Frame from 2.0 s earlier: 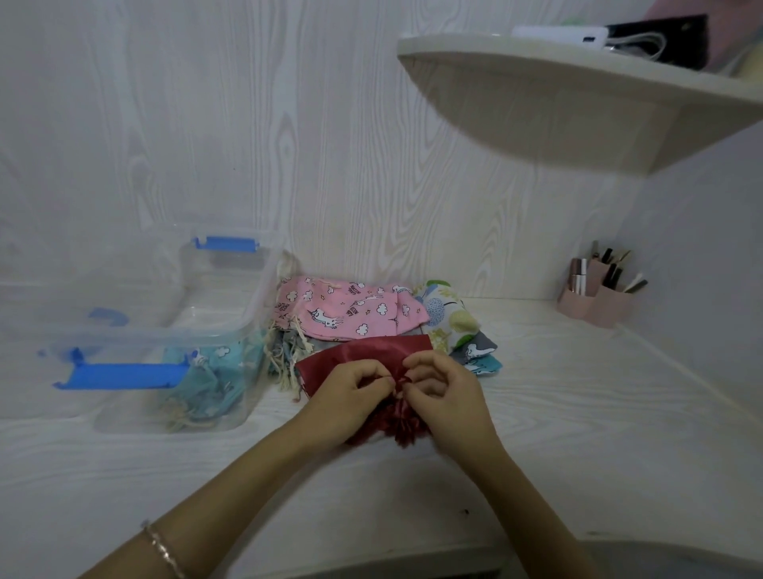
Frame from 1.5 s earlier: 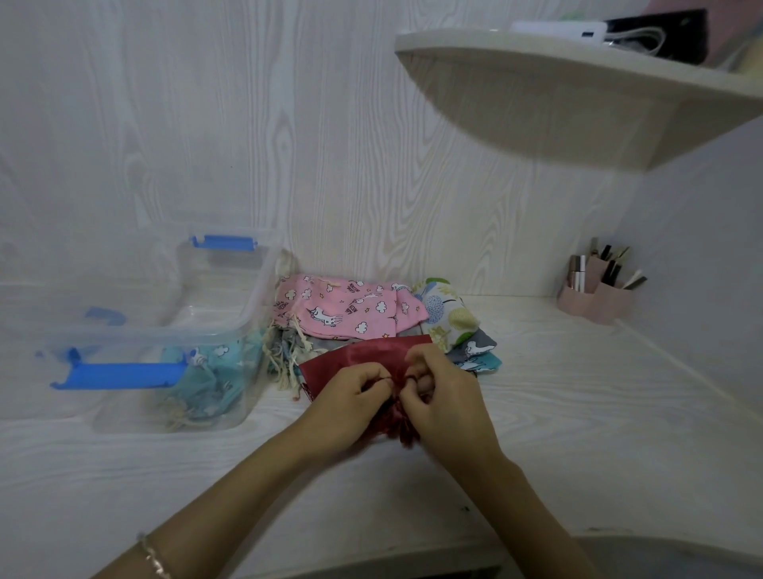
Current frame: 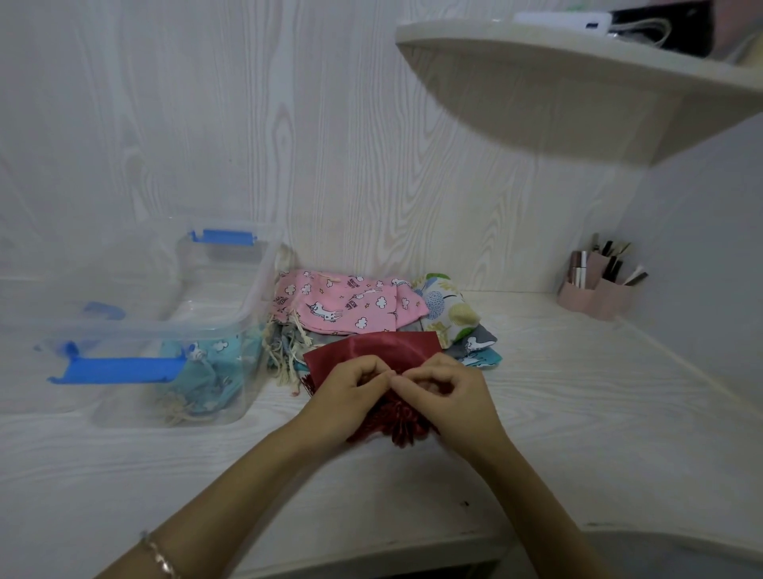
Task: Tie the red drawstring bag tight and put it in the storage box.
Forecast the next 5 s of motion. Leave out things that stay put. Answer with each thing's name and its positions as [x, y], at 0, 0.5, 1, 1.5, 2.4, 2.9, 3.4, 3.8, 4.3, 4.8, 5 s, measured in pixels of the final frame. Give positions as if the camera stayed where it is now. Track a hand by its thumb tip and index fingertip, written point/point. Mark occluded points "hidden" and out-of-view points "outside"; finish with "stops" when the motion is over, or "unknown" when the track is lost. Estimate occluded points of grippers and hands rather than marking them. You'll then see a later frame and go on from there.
red satin drawstring bag: [381, 368] [385, 372] [385, 376] [377, 372] [361, 382] [373, 380] [365, 378] [364, 375] [373, 378] [364, 371] [365, 370]
left hand: [396, 373]/[396, 392] [355, 363]/[363, 380] [376, 385]/[380, 402] [368, 380]/[387, 373] [391, 380]/[401, 367] [399, 401]/[390, 409] [382, 396]/[374, 418] [384, 412]/[370, 423] [377, 386]/[380, 399] [376, 390]/[384, 405] [376, 387]/[381, 405]
right hand: [395, 384]/[395, 382] [433, 414]/[434, 421] [396, 393]/[432, 423] [394, 386]/[388, 373] [393, 384]/[389, 391] [390, 399]/[405, 388] [384, 397]/[376, 373] [383, 404]/[371, 412] [389, 394]/[401, 378] [387, 399]/[385, 396] [383, 398]/[379, 389]

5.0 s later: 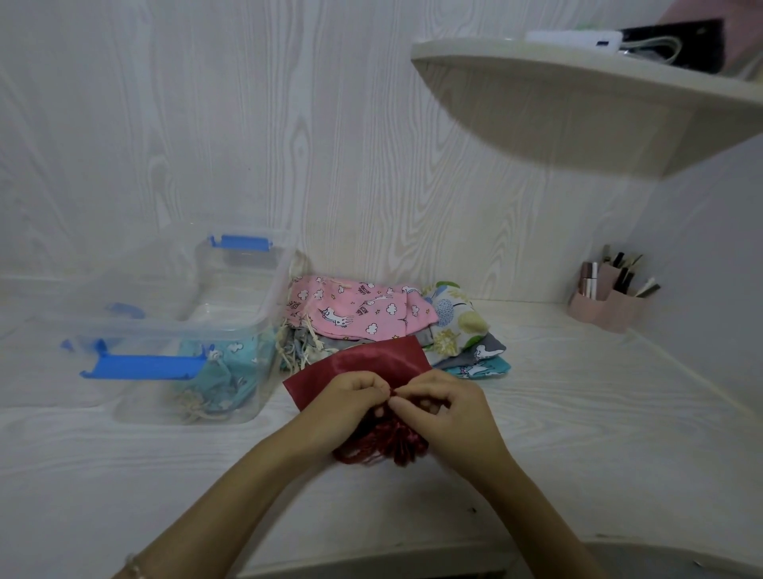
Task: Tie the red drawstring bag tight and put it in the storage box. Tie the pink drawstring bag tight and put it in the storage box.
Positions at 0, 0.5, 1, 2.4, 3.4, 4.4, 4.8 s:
red satin drawstring bag: [376, 375] [378, 382] [395, 393] [219, 272] [233, 326] [206, 339] [206, 339]
left hand: [386, 391]/[391, 409] [397, 431]/[396, 422] [384, 378]/[390, 341] [232, 238]/[226, 307] [207, 369]/[209, 365] [279, 244]/[263, 254] [354, 310]/[356, 308]
right hand: [393, 402]/[389, 393] [439, 380]/[435, 398] [408, 394]/[397, 366] [215, 287]/[213, 269] [259, 314]/[254, 307] [274, 210]/[260, 223] [416, 307]/[398, 319]

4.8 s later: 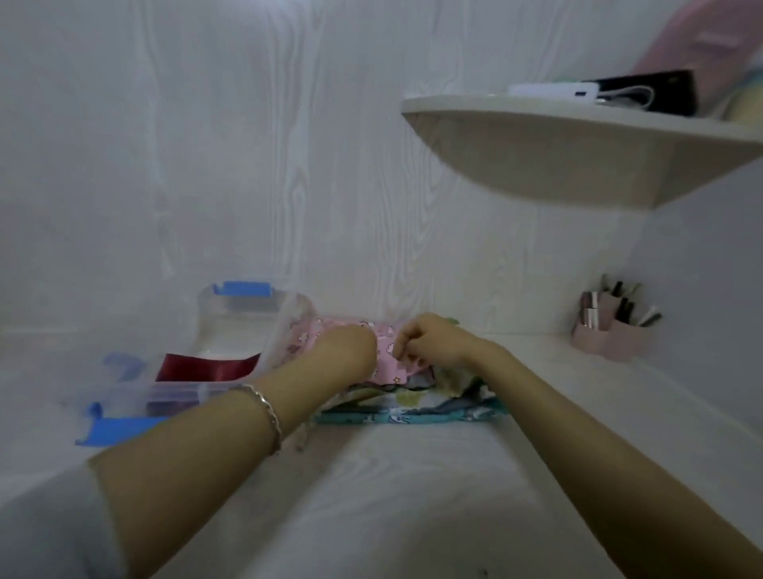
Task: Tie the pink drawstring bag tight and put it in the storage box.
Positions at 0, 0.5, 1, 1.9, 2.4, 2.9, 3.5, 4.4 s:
small pink unicorn drawstring bag: [372, 350] [373, 347] [373, 340] [381, 342] [400, 312] [418, 368] [416, 435] [413, 446]
left hand: [354, 354]/[356, 351] [351, 363]/[349, 357] [360, 340]/[363, 329] [347, 319]/[360, 318] [371, 299]/[346, 227] [398, 313]/[385, 326] [375, 294]/[390, 329] [430, 359]/[422, 392]
right hand: [417, 348]/[399, 362] [443, 380]/[424, 389] [368, 356]/[363, 336] [374, 321]/[367, 327] [433, 267]/[425, 270] [485, 305]/[472, 323] [492, 298]/[454, 302] [428, 348]/[412, 360]

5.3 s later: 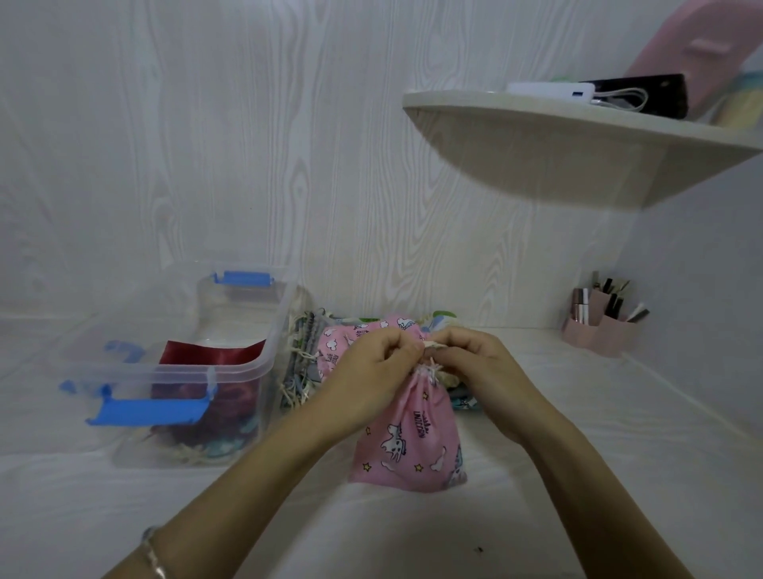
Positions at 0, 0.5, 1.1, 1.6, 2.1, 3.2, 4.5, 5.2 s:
left hand: [421, 340]/[426, 370] [418, 336]/[420, 361] [417, 338]/[413, 370] [379, 339]/[390, 362] [424, 355]/[423, 331] [418, 369]/[408, 387] [410, 363]/[418, 366] [395, 362]/[395, 368]
right hand: [429, 355]/[413, 352] [411, 353]/[409, 320] [413, 330]/[407, 333] [434, 330]/[425, 346] [419, 356]/[411, 376] [418, 368]/[403, 363] [428, 356]/[425, 360] [404, 363]/[399, 385]

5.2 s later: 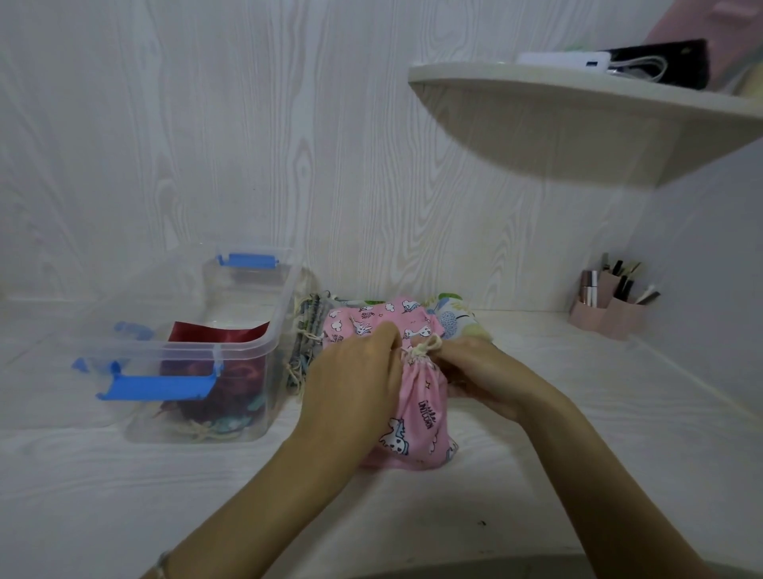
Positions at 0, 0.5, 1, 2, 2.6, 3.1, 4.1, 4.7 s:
small pink unicorn drawstring bag: [415, 415] [415, 415] [404, 430] [406, 426] [404, 423] [405, 425] stops
left hand: [399, 341]/[399, 346] [396, 338]/[404, 324] [409, 354]/[404, 336] [419, 356]/[411, 358] [418, 346]/[418, 371] [421, 351]/[428, 358] [425, 352]/[434, 357] [413, 347]/[411, 367]
right hand: [408, 341]/[404, 365] [406, 355]/[397, 360] [406, 368]/[403, 370] [420, 358]/[417, 348] [413, 354]/[427, 352] [422, 352]/[421, 347] [428, 355]/[431, 359] [439, 364]/[444, 371]

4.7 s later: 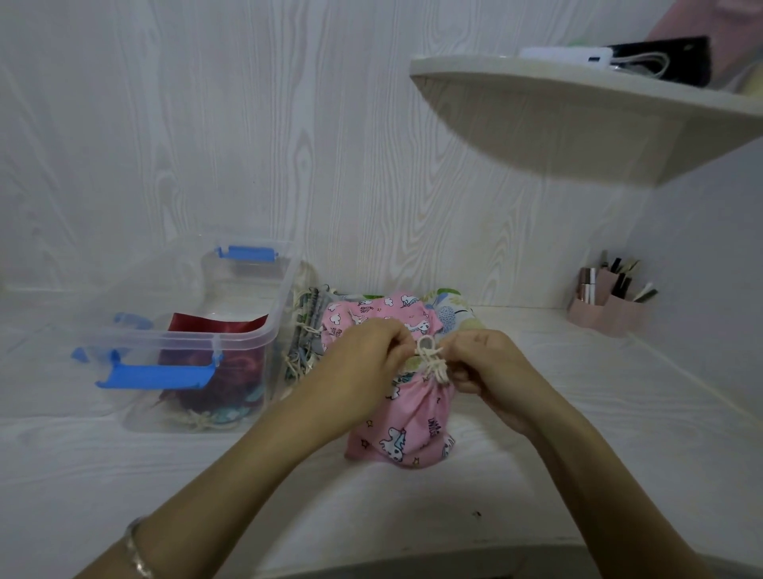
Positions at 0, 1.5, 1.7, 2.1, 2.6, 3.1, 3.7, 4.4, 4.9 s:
small pink unicorn drawstring bag: [407, 419] [429, 353] [409, 277] [244, 186] [210, 284] [224, 336] [221, 333] [215, 330] [215, 330]
large pink unicorn drawstring bag: [379, 314] [379, 314] [379, 314] [379, 314] [379, 314] [379, 314] [379, 314] [407, 309] [434, 262]
left hand: [411, 340]/[408, 360] [392, 301]/[449, 391] [381, 232]/[448, 281] [292, 162]/[310, 198] [223, 294]/[238, 302] [197, 378]/[209, 381] [338, 284]/[352, 282] [398, 345]/[389, 299] [383, 184]/[386, 189]
right hand: [437, 356]/[441, 364] [415, 326]/[416, 308] [420, 286]/[420, 266] [292, 224]/[292, 198] [224, 300]/[215, 285] [244, 343]/[250, 347] [372, 290]/[345, 294] [408, 300]/[399, 298] [497, 194]/[484, 183]

